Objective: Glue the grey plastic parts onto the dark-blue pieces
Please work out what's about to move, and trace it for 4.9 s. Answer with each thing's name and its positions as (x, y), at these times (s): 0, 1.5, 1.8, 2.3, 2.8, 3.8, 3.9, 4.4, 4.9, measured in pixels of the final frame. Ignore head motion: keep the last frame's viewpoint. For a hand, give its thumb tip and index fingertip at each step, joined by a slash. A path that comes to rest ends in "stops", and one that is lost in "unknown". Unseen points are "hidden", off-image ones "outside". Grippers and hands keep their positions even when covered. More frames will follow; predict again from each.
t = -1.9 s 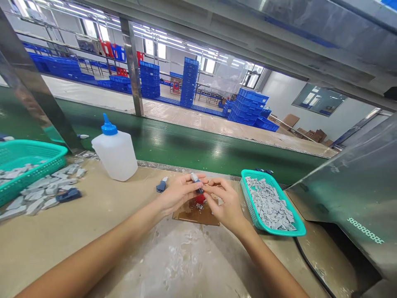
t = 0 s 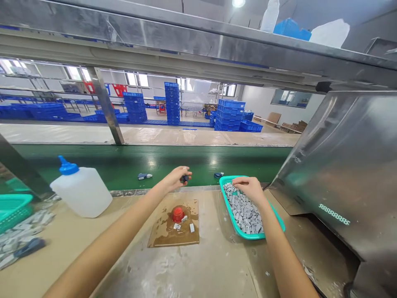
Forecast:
dark-blue piece with grey tip: (185, 178) (126, 195) (127, 196) (123, 193) (123, 191) (128, 198) (132, 195) (162, 171) (146, 174)
small grey plastic part: hidden (178, 211) (177, 210) (177, 209) (177, 207) (175, 198) (176, 197) hidden hidden
left hand: (193, 171)/(192, 171) (162, 193)/(162, 188) (162, 188)/(164, 190) (161, 195)/(161, 191) (160, 188)/(163, 187) (174, 199)/(178, 192) (176, 196)/(180, 190) (174, 174)/(173, 170) (147, 174)/(141, 167)
right hand: (234, 184)/(231, 184) (183, 211)/(177, 217) (183, 210)/(176, 215) (182, 210)/(176, 215) (182, 209)/(176, 214) (178, 205)/(173, 202) (179, 204)/(173, 203) (220, 185)/(216, 184) (233, 196)/(226, 194)

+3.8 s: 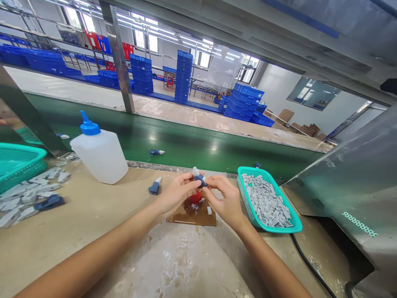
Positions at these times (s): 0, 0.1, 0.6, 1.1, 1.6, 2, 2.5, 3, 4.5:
dark-blue piece with grey tip: (199, 177) (210, 174) (197, 149) (182, 149) (182, 149) (182, 149) (182, 149) (182, 149) hidden
dark-blue piece with grey tip: (258, 166) (258, 166) (258, 166) (258, 166) (258, 166) (258, 166) (222, 159) (180, 146) (179, 186)
small grey plastic part: hidden hidden hidden hidden hidden hidden hidden (246, 170) (204, 182)
left hand: (205, 181)/(205, 174) (207, 178)/(207, 173) (193, 154)/(191, 150) (162, 149)/(155, 141) (150, 151)/(150, 149) (199, 163)/(205, 155) (218, 160)/(216, 158) (174, 155)/(173, 139) (197, 188)/(195, 183)
right hand: (207, 188)/(202, 183) (208, 187)/(202, 185) (242, 174)/(237, 172) (249, 187)/(241, 183) (252, 181)/(243, 177) (249, 182)/(241, 180) (249, 176)/(242, 171) (245, 175)/(243, 172) (207, 186)/(203, 185)

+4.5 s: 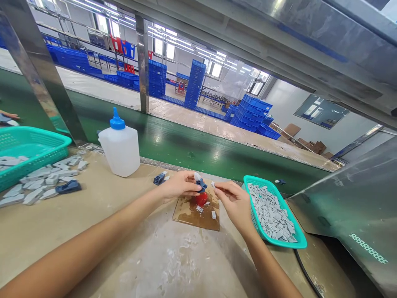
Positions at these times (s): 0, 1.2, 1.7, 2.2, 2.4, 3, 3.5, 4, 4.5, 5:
dark-blue piece with grey tip: (200, 183) (198, 177) (207, 186) (212, 181) (210, 177) (212, 160) stops
dark-blue piece with grey tip: (280, 181) (280, 181) (280, 181) (280, 181) (280, 181) (280, 181) (258, 173) (286, 200) (233, 187) (189, 169)
small grey plastic part: (213, 185) (206, 193) (211, 187) (207, 183) (200, 180) hidden hidden hidden hidden hidden
small grey plastic part: hidden hidden hidden hidden hidden hidden hidden hidden (224, 191) (209, 194)
left hand: (206, 190)/(204, 184) (203, 181)/(202, 177) (208, 193)/(209, 186) (213, 186)/(211, 179) (205, 178)/(203, 169) unknown
right hand: (216, 189)/(212, 187) (212, 195)/(205, 197) (216, 191)/(211, 189) (213, 195)/(205, 189) (233, 185)/(226, 175) (255, 195)/(248, 192) (259, 192)/(252, 190) (239, 187)/(236, 189) (231, 196)/(221, 196) (214, 195)/(208, 198)

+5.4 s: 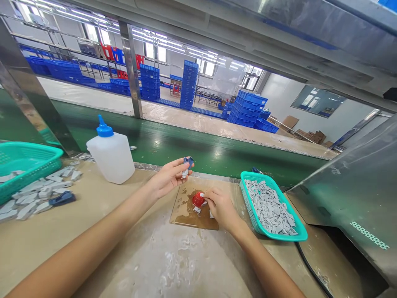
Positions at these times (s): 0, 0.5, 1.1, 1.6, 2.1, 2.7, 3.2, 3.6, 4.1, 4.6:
dark-blue piece with grey tip: (187, 165) (191, 174) (192, 183) (191, 196) (197, 197) (190, 152) (175, 159) stops
dark-blue piece with grey tip: (256, 171) (256, 171) (256, 171) (256, 171) (256, 171) (256, 171) (221, 163) (234, 173) (212, 183) (207, 178)
left hand: (190, 166)/(191, 161) (194, 170)/(198, 169) (197, 177)/(199, 179) (202, 192)/(195, 198) (209, 186)/(202, 198) (188, 159)/(187, 152) (198, 165)/(204, 163) (200, 171)/(200, 164) (221, 192)/(215, 195) (212, 191)/(205, 185)
right hand: (207, 197)/(201, 202) (207, 198)/(201, 203) (211, 191)/(205, 193) (208, 195)/(200, 196) (208, 200)/(198, 199) (256, 194)/(245, 188) (256, 190)/(248, 189) (237, 181)/(233, 179) (217, 192)/(209, 186) (216, 193)/(209, 196)

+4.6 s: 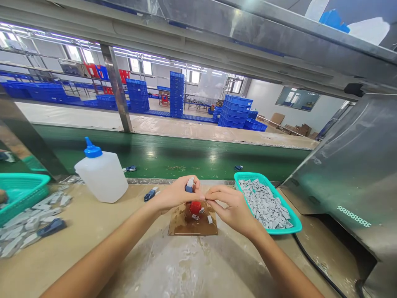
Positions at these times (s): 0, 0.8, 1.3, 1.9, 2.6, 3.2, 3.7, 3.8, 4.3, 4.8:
dark-blue piece with grey tip: (190, 186) (187, 177) (190, 179) (197, 188) (201, 187) (168, 173) (148, 165) stops
dark-blue piece with grey tip: (239, 167) (239, 167) (239, 167) (239, 167) (239, 167) (239, 167) (194, 163) (192, 167) (196, 181) (184, 189)
small grey plastic part: (205, 198) (198, 202) (197, 203) (203, 189) hidden hidden hidden hidden hidden hidden
left hand: (205, 197)/(198, 192) (191, 178)/(191, 174) (195, 185)/(194, 178) (202, 194)/(203, 187) (204, 184)/(203, 178) (163, 164)/(160, 157) (170, 170)/(174, 163) (171, 170)/(173, 166) (201, 188)/(191, 187) (203, 197)/(190, 193)
right hand: (209, 198)/(203, 202) (203, 203)/(198, 209) (202, 204)/(198, 211) (208, 192)/(202, 193) (210, 192)/(202, 191) (251, 193)/(244, 191) (243, 183)/(237, 181) (241, 182)/(235, 180) (216, 191)/(210, 191) (206, 198)/(198, 202)

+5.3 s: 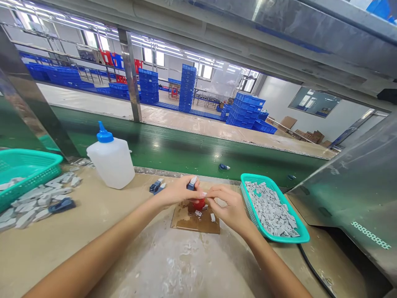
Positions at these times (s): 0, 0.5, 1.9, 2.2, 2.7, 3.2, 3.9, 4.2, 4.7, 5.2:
dark-blue piece with grey tip: (192, 185) (183, 181) (208, 182) (215, 178) (210, 165) stops
dark-blue piece with grey tip: (224, 166) (224, 166) (224, 166) (224, 166) (224, 166) (178, 152) (191, 176) (195, 180) (200, 188) (196, 187)
small grey plastic part: (205, 195) (203, 197) (207, 184) (201, 181) hidden hidden hidden hidden hidden hidden
small grey plastic part: hidden hidden hidden hidden hidden hidden hidden (247, 180) (215, 197) (211, 193)
left hand: (206, 194)/(196, 188) (192, 177)/(194, 181) (207, 188)/(208, 177) (202, 176)/(201, 169) (187, 162)/(185, 154) (171, 155)/(172, 159) (199, 181)/(197, 182) (204, 186)/(201, 186) (218, 195)/(206, 192) (214, 189)/(200, 191)
right hand: (210, 197)/(205, 200) (209, 199)/(202, 205) (210, 195)/(204, 188) (225, 185)/(217, 178) (255, 196)/(248, 193) (251, 183)/(246, 182) (254, 195)/(246, 193) (248, 183)/(244, 181) (217, 198)/(212, 200) (217, 194)/(209, 197)

